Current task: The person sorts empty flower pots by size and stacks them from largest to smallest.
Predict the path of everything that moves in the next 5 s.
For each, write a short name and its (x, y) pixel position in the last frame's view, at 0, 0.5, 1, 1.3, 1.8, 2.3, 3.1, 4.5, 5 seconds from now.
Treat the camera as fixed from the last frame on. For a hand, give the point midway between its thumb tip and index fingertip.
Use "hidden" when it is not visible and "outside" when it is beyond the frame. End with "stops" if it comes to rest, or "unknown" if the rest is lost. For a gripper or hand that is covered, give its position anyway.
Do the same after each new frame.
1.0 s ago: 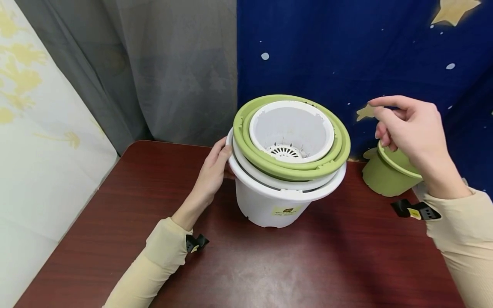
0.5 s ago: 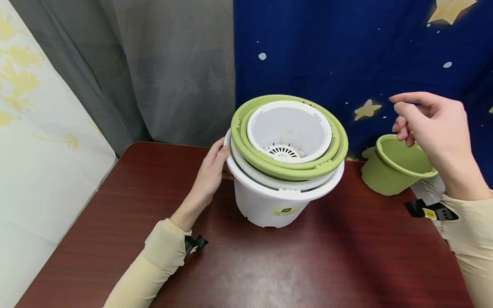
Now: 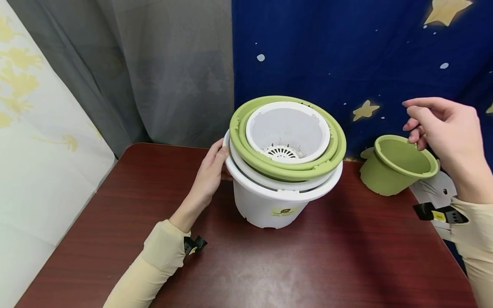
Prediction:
right hand: (402, 106) (410, 108) (414, 112) (419, 116) (426, 122) (428, 126) (430, 137) (427, 165) (423, 174)

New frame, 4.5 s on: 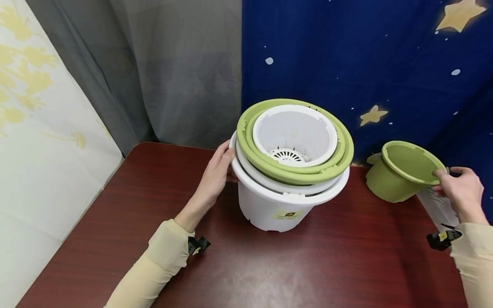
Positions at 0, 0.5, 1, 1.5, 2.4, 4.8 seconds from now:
small green flower pot: (403, 172) (404, 172) (404, 172) (407, 172) (410, 166) (417, 141)
right hand: (436, 172) (432, 181) (427, 179) (433, 180) (444, 171) (469, 139)

